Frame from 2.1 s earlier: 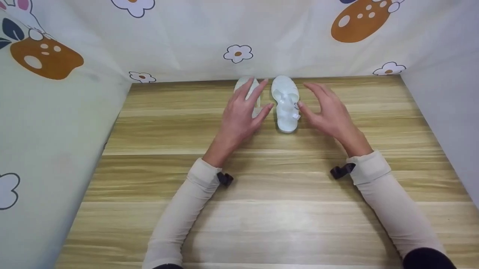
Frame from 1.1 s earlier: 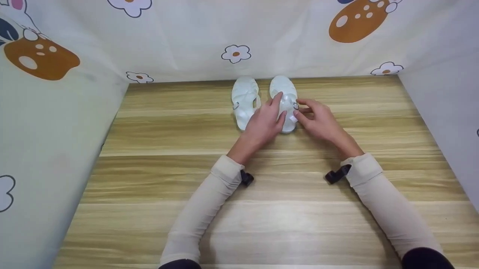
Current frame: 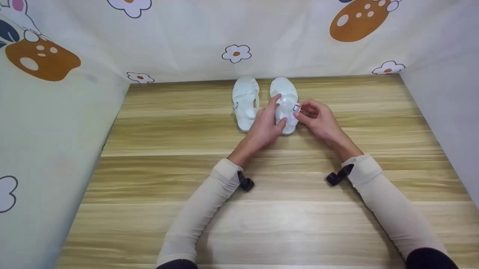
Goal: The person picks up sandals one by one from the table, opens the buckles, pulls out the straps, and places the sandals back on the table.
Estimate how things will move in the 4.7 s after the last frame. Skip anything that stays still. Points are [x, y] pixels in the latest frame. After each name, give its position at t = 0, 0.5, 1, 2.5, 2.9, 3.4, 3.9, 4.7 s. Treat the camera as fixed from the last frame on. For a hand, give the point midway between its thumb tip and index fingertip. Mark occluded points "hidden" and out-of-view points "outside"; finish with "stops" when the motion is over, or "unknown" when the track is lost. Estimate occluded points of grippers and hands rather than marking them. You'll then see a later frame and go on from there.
white buckled sandal: [285, 106] [284, 114] [280, 126] [280, 132] stops
left hand: [281, 108] [281, 118] [279, 132] [286, 141] stops
right hand: [291, 113] [292, 123] [289, 135] [292, 143] stops

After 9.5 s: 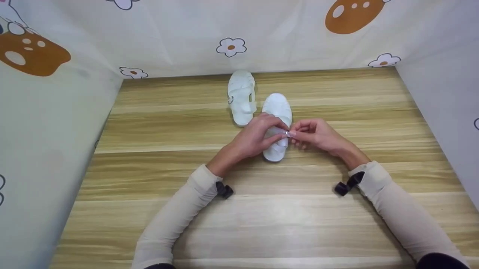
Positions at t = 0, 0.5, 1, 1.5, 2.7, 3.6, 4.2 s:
white buckled sandal: [276, 127] [277, 127] [276, 127] [276, 128] [276, 128] [278, 125] [282, 104]
left hand: [284, 136] [284, 135] [282, 134] [278, 132] [273, 119] [274, 128] [281, 114]
right hand: [288, 138] [286, 134] [286, 135] [286, 135] [285, 138] [286, 132] [287, 116]

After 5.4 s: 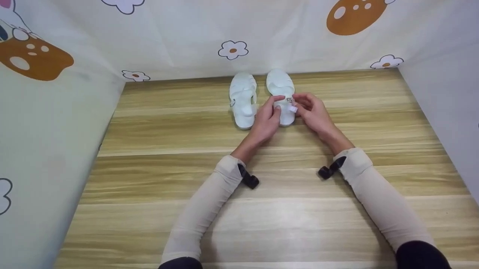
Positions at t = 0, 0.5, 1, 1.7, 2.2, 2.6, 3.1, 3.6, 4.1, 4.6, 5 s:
white buckled sandal: [243, 100] [243, 100] [243, 100] [243, 100] [244, 101] [246, 102] [249, 108] [256, 118] [258, 126] stops
left hand: [279, 104] [283, 99] [258, 81] [230, 93] [232, 99] [234, 101] [237, 108] [245, 121] [248, 131] stops
right hand: [290, 102] [294, 98] [291, 87] [253, 103] [244, 106] [248, 107] [254, 119] [263, 133] [266, 139] [262, 122] [247, 132]

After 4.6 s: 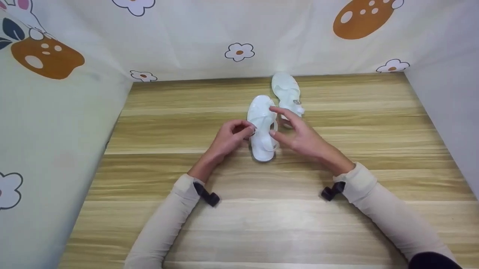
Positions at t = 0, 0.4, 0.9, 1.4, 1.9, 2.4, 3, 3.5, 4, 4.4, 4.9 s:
left hand: [252, 131] [251, 130] [248, 137] [247, 136] [247, 140] [250, 139] stops
right hand: [267, 123] [252, 133] [252, 135] stops

